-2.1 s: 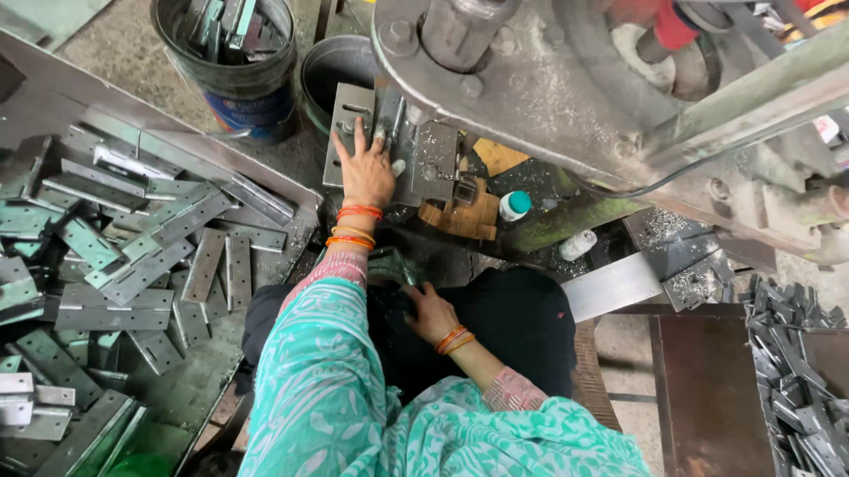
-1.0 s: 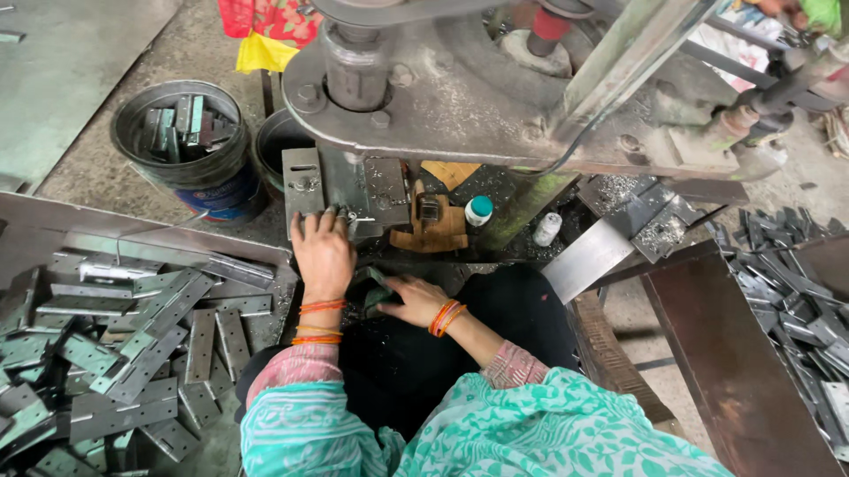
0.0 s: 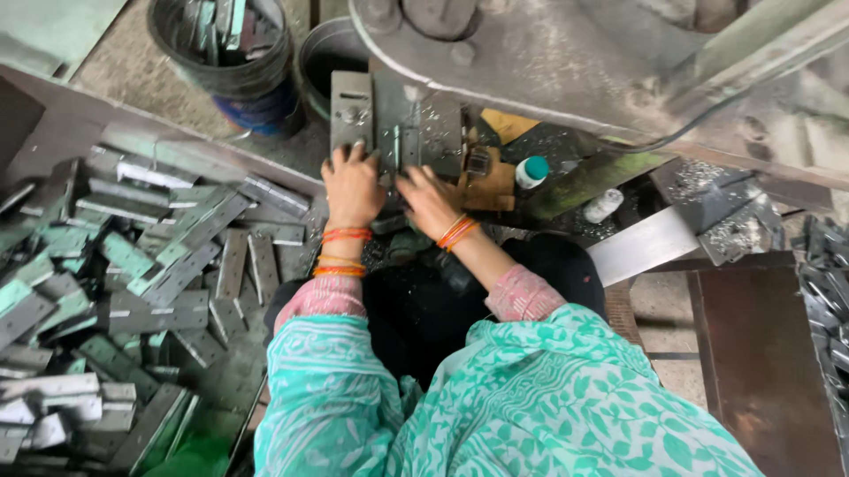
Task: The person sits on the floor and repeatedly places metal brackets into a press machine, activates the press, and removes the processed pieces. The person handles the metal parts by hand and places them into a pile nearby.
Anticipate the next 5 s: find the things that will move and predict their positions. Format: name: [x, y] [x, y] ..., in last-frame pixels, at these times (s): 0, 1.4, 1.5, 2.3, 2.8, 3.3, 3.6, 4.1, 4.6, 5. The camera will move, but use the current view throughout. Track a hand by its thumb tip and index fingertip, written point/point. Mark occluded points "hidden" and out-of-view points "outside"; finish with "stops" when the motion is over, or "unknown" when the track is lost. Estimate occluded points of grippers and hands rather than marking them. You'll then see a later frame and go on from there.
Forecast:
steel hinge: [395, 150] [392, 126] [392, 122] [394, 106] [387, 109] hidden hidden hidden hidden hidden
steel hinge: [263, 266] [263, 266] [263, 266] [263, 266] [263, 266] [263, 266] [263, 266] [254, 268] [251, 276] [253, 217]
dark metal press lever handle: [448, 265] [426, 271] [428, 268] [423, 245] [422, 270] [437, 249] [433, 246] stops
left hand: [382, 179]/[377, 155] [391, 161]/[383, 153] [387, 163]/[383, 157] [405, 159]/[388, 141] [388, 144]/[369, 127] [256, 243]/[229, 224] [257, 284]/[244, 278] [270, 290]/[243, 282] [240, 287]/[207, 272] [231, 249]/[196, 217]
right hand: [410, 209]/[399, 180] [429, 304]/[423, 266] [431, 305]/[426, 265] [439, 284]/[434, 245] [436, 309]/[424, 264] [428, 282]/[423, 246] [426, 281]/[418, 242] stops

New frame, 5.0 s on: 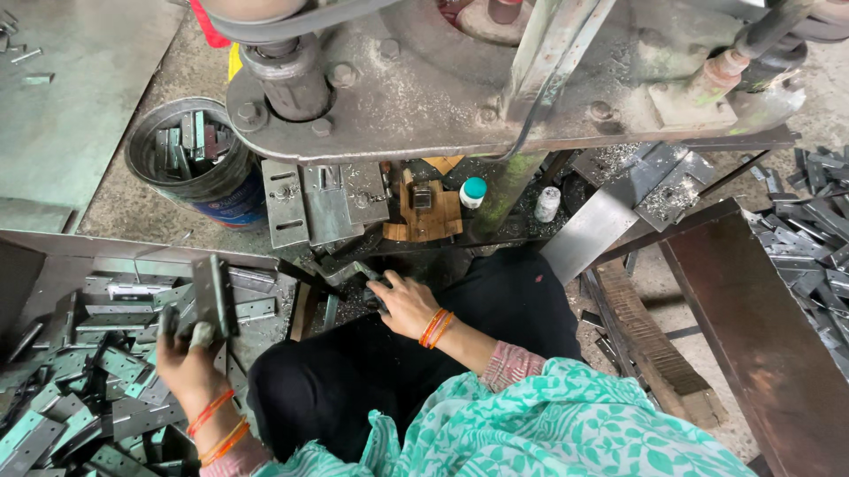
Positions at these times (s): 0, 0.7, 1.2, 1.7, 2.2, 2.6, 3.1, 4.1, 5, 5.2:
steel hinge: [214, 298] [323, 219] [322, 208] [320, 201] [321, 192] [327, 188] [328, 187] [325, 207] [337, 199] [328, 218]
dark metal press lever handle: [375, 281] [369, 283] [381, 300] [375, 294] [378, 296] [390, 311] [390, 311] [376, 282] [390, 289] [390, 289]
left hand: [206, 331]/[172, 310] [342, 264]/[329, 248] [336, 249]/[332, 228] [337, 231]/[333, 226] [340, 221]/[334, 219] [339, 215]/[335, 209] [338, 199]/[330, 199] [330, 242]/[327, 230] [313, 222]/[298, 203] [301, 224]/[279, 204]
right hand: [384, 316]/[370, 282] [386, 314]/[373, 281] [414, 338]/[398, 295] [412, 330]/[393, 288] [414, 336]/[392, 292] [426, 354]/[397, 312] [422, 350]/[395, 313] [400, 322]/[381, 280] [380, 213]/[382, 196] [359, 244]/[346, 233]

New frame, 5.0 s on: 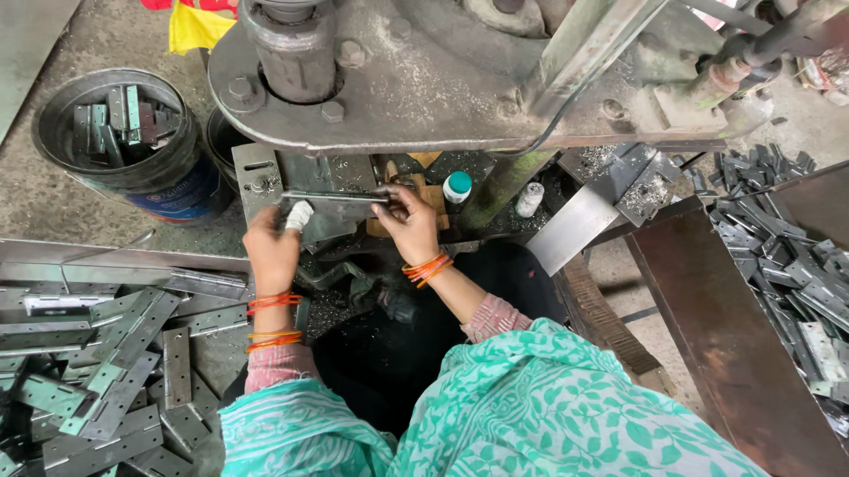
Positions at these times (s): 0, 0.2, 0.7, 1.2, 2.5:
steel hinge: [334, 200] [325, 221] [316, 210] [318, 197] [311, 185]
dark metal press lever handle: [389, 294] [389, 294] [357, 282] [379, 306] [381, 309]
left hand: [297, 223]/[279, 203] [283, 226]/[258, 203] [326, 247]/[317, 223] [324, 244]/[323, 227] [320, 222]/[316, 218]
right hand: [374, 214]/[376, 196] [349, 248]/[336, 236] [367, 290]/[362, 263] [395, 334]/[381, 301] [393, 334]/[382, 309]

